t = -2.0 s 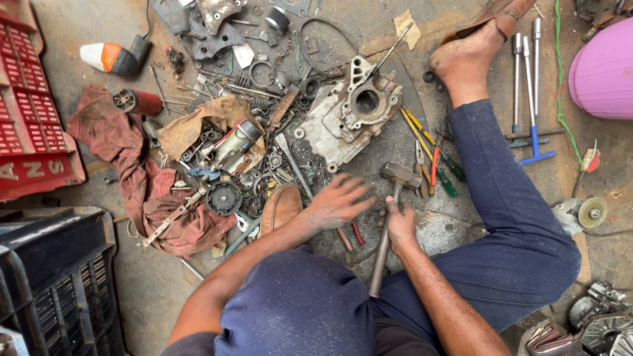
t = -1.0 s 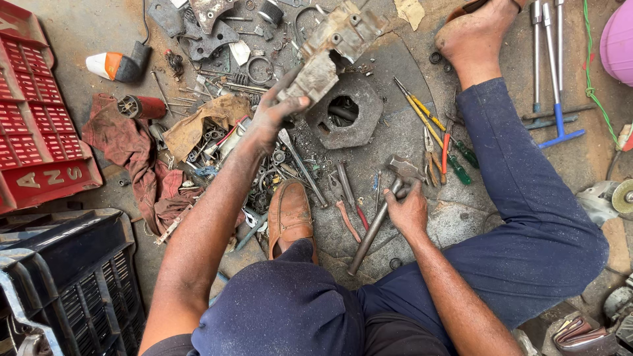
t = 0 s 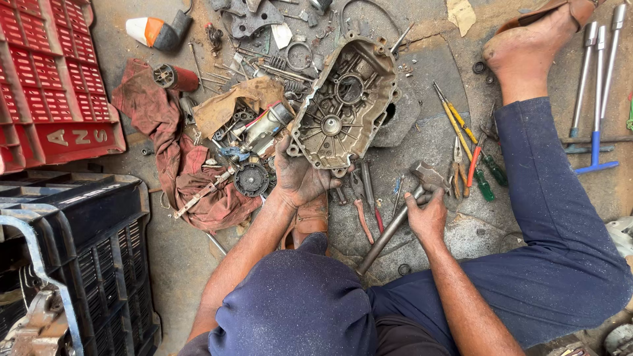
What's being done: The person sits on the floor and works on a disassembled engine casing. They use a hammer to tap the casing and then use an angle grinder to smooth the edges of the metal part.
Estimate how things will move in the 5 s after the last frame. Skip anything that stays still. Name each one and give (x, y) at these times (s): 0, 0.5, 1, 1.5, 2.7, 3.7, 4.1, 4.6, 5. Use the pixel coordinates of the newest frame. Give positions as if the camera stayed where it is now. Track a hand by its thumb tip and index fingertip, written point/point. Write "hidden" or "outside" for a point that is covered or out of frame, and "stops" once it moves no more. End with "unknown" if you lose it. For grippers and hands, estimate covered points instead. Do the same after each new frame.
grey metal engine casing: (342, 103) (341, 103) (342, 104) (377, 105) (385, 124) (374, 115) (374, 122) (375, 123) (371, 127)
metal-handled hammer: (403, 215) (402, 215) (402, 216) (403, 218) (404, 216) (408, 218) (446, 228) (402, 196) (599, 294)
left hand: (283, 138)/(339, 130) (279, 136)/(336, 127) (283, 136)/(335, 130) (343, 164)/(337, 118) (344, 171)/(364, 113) (319, 138)/(371, 144) (317, 142)/(367, 150) (317, 143)/(369, 151) (312, 148)/(360, 154)
right hand: (407, 196)/(425, 188) (407, 197)/(424, 188) (408, 197)/(426, 189) (409, 201)/(427, 195) (396, 215)/(396, 215) (405, 207)/(403, 207) (432, 219)/(430, 212) (391, 215)/(400, 201) (575, 297)/(556, 256)

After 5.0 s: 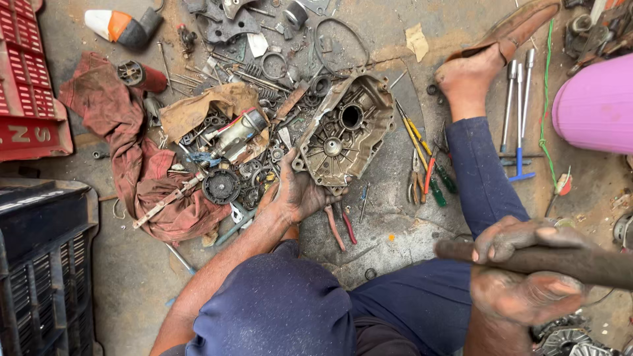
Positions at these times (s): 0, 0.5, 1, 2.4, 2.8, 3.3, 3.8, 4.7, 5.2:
grey metal engine casing: (343, 132) (349, 132) (340, 127) (370, 138) (366, 131) (362, 133) (362, 130) (360, 129) (372, 117)
metal-handled hammer: (564, 263) (408, 199) (401, 182) (394, 216) (385, 214) stops
left hand: (293, 149)/(337, 156) (288, 160)/(315, 161) (288, 142)/(330, 153) (346, 188)/(335, 136) (343, 182)/(327, 125) (345, 190)/(316, 129) (338, 186)/(314, 123) (324, 129)/(310, 128) (346, 107)/(327, 102)
right hand: (546, 268)/(528, 236) (405, 209)/(406, 223) (392, 207)/(394, 209) (379, 220)/(382, 224) (372, 232)/(383, 234) (369, 231)/(384, 225) stops

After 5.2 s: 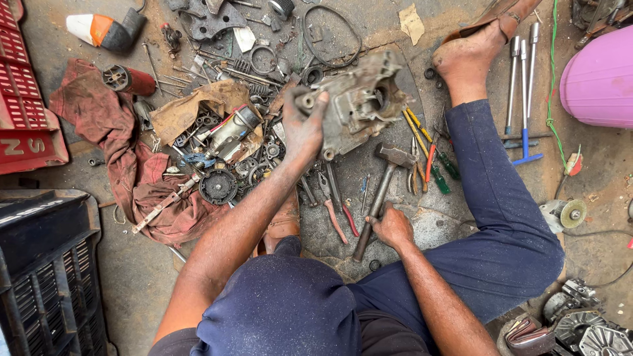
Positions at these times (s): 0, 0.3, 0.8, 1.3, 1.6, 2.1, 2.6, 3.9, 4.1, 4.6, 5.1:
grey metal engine casing: (354, 105) (370, 89) (333, 107) (316, 70) (307, 57) (295, 74) (296, 72) (330, 119) stops
left hand: (326, 98)/(308, 94) (349, 111)/(328, 78) (309, 132)/(284, 115) (290, 97)/(271, 90) (287, 87)/(267, 80) (275, 113)/(253, 104) (275, 117)/(250, 93) (299, 142)/(294, 130) (300, 143)/(290, 132) (303, 147)/(286, 133) (304, 149)/(285, 135)

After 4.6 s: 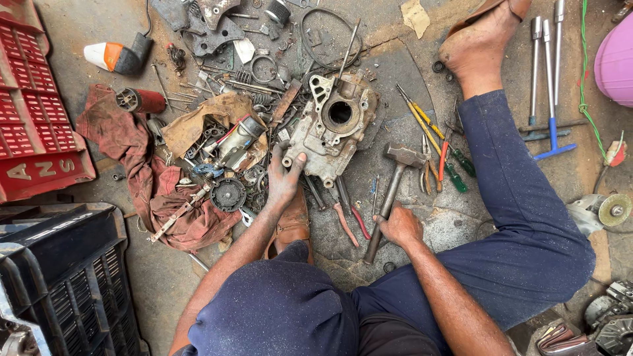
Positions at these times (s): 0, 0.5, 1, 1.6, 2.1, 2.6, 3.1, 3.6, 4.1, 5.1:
grey metal engine casing: (330, 127) (327, 127) (323, 134) (318, 136) (327, 121) (345, 112) (351, 130) (365, 202) (365, 298) (365, 298)
metal-handled hammer: (389, 201) (388, 199) (385, 202) (391, 193) (410, 94) (410, 94) (422, 106) (422, 191) stops
left hand: (304, 156)/(289, 143) (305, 157)/(289, 145) (303, 158)/(290, 145) (301, 160)/(289, 145) (301, 158)/(288, 143) (305, 152)/(289, 139) (297, 159)/(281, 149) (324, 194)/(307, 179) (311, 231)/(299, 206) outside
right hand: (375, 219)/(393, 214) (376, 216)/(388, 221) (376, 210)/(376, 209) (381, 198)/(390, 192) (397, 104)/(415, 89) (393, 115)/(405, 110) (401, 120)/(416, 116) (364, 201)/(372, 187) (428, 261)/(435, 244) outside

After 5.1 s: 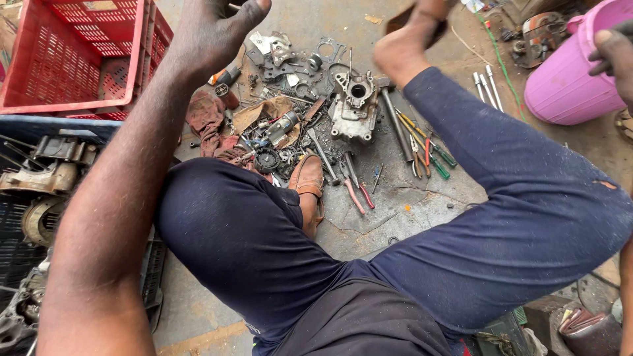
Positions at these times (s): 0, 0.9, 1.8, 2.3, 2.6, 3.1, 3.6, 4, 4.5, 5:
grey metal engine casing: (355, 106) (355, 106) (355, 106) (355, 106) (355, 106) (334, 65) (365, 33) (440, 56) (495, 92) (507, 81)
left hand: (263, 5)/outside (188, 30)/(176, 23) (200, 26)/(186, 28) (211, 67)/(196, 51) (195, 79)/(180, 65) (189, 90)/(177, 74) (227, 83)/(218, 58) (388, 134)/(353, 86) (450, 166)/(434, 120) (458, 171)/(441, 124)
right hand: (608, 43)/(601, 53) (397, 101)/(402, 102) (359, 138)/(365, 119) (364, 111)/(375, 92) (354, 70)/(382, 43) (338, 82)/(367, 56) (388, 70)/(404, 43) (451, 92)/(440, 74) (486, 114)/(471, 95) (489, 120)/(475, 100)

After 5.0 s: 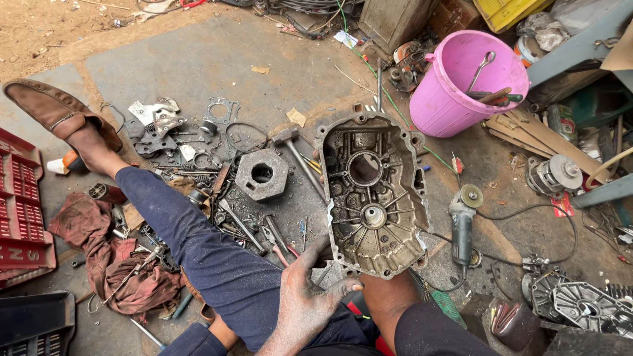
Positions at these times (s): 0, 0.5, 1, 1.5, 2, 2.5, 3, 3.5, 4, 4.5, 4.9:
grey metal engine casing: (373, 195) (367, 196) (366, 196) (361, 193) (358, 198) (358, 192) (298, 170) (261, 176) stops
left hand: (365, 288)/(335, 236) (362, 290)/(332, 242) (358, 285)/(331, 240) (346, 276)/(322, 233) (345, 277)/(319, 234) (344, 270)/(318, 227) (306, 231)/(254, 204) (257, 206)/(222, 196) (254, 209)/(230, 206) (252, 205)/(234, 207) (243, 202)/(225, 206)
right hand: (377, 192)/(359, 171) (380, 194)/(362, 172) (376, 193)/(359, 171) (373, 190)/(356, 169) (370, 188)/(353, 168) (366, 191)/(351, 170) (315, 164)/(323, 146) (289, 154)/(297, 154) (286, 157)/(295, 148) (287, 163)/(295, 150) (312, 194)/(321, 179)

